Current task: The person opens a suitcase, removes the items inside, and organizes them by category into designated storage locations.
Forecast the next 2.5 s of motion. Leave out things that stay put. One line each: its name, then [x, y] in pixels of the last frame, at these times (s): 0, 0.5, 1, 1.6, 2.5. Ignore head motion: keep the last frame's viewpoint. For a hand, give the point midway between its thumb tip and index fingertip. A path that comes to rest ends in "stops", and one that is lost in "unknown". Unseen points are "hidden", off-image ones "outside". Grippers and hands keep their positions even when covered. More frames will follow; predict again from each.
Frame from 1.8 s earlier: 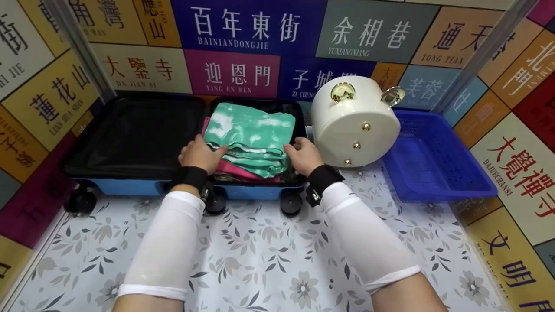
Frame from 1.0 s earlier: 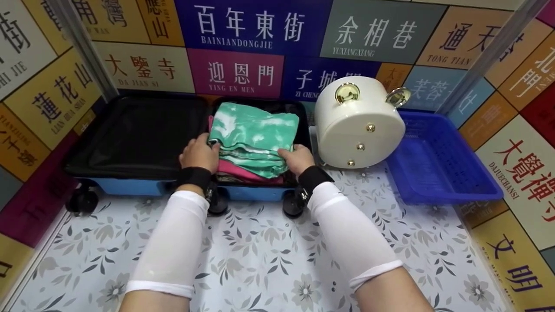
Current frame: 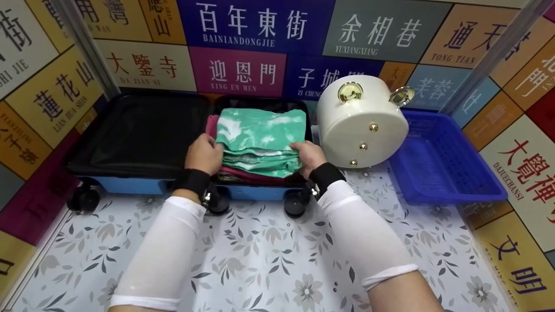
green tie-dye garment: [260, 140] [260, 143] [264, 134] [270, 130] [330, 109]
left hand: [223, 140] [235, 143] [240, 138] [258, 141] [256, 146]
right hand: [296, 139] [300, 138] [301, 133] [282, 145] [344, 126]

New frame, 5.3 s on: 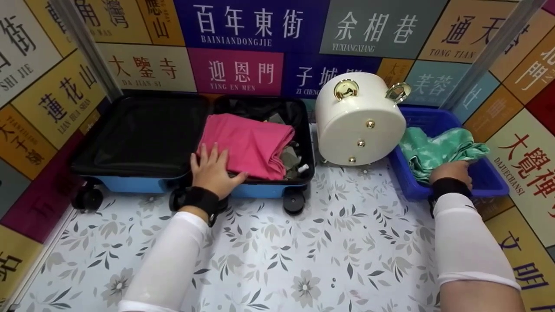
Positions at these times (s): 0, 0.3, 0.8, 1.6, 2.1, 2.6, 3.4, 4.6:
right hand: [457, 162] [453, 176] [422, 160] [278, 152] [275, 155] [280, 155] [281, 147] [283, 146]

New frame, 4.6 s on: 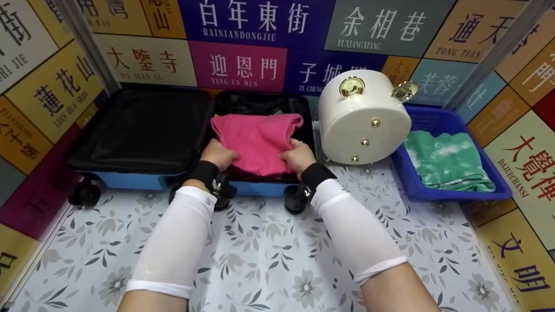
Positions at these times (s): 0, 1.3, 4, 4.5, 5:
pink folded garment: [258, 141] [265, 118] hidden hidden [455, 148]
left hand: [235, 146] [268, 136] unknown
right hand: [286, 144] [292, 124] unknown

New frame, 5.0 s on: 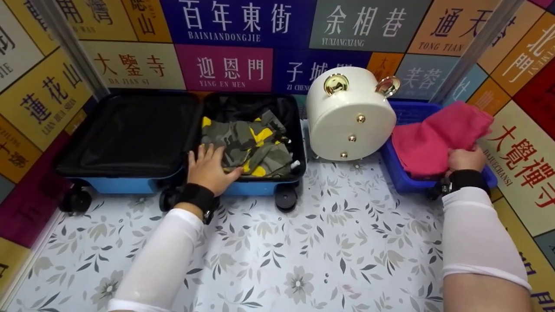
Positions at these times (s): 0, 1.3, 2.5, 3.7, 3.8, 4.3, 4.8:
gray and yellow camouflage garment: [248, 146] [248, 146] [240, 147] [242, 142] [241, 142] [241, 138] [244, 134]
left hand: [239, 154] [235, 150] [217, 144] [224, 142] [224, 142] [224, 138] [237, 143]
right hand: [459, 145] [427, 156] [284, 142] [282, 144] [284, 144] [286, 144] [286, 139]

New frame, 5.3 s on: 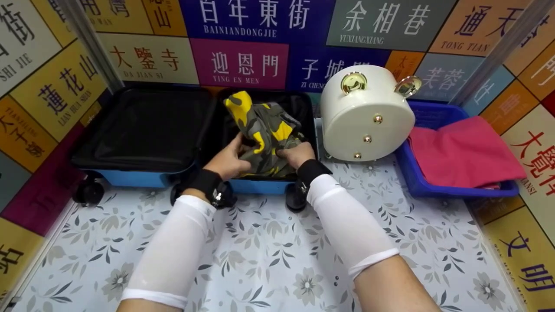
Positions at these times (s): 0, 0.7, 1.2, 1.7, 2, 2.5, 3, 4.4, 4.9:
gray and yellow camouflage garment: [265, 133] [265, 134] [267, 116] [275, 105] [280, 103] [290, 108] [310, 97] hidden [484, 125]
left hand: [254, 141] [251, 133] [251, 123] [269, 119] [270, 123] [276, 126] [279, 124] unknown
right hand: [294, 144] [296, 138] [296, 120] [280, 123] [291, 117] [301, 124] [347, 107] unknown

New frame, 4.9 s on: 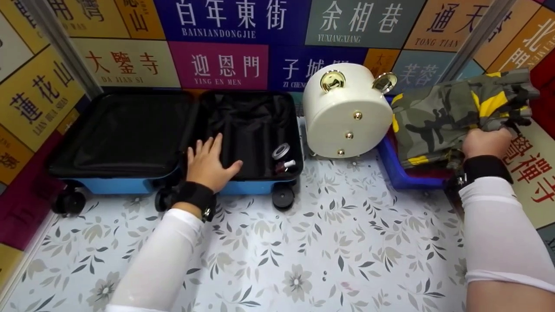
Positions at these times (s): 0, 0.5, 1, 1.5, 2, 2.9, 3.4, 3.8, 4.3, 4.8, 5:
gray and yellow camouflage garment: [457, 117] [436, 132] [436, 133] [436, 133] [436, 134] [443, 138] stops
right hand: [490, 123] [459, 142] [477, 119] [436, 125] [422, 139] [397, 125] [364, 117] stops

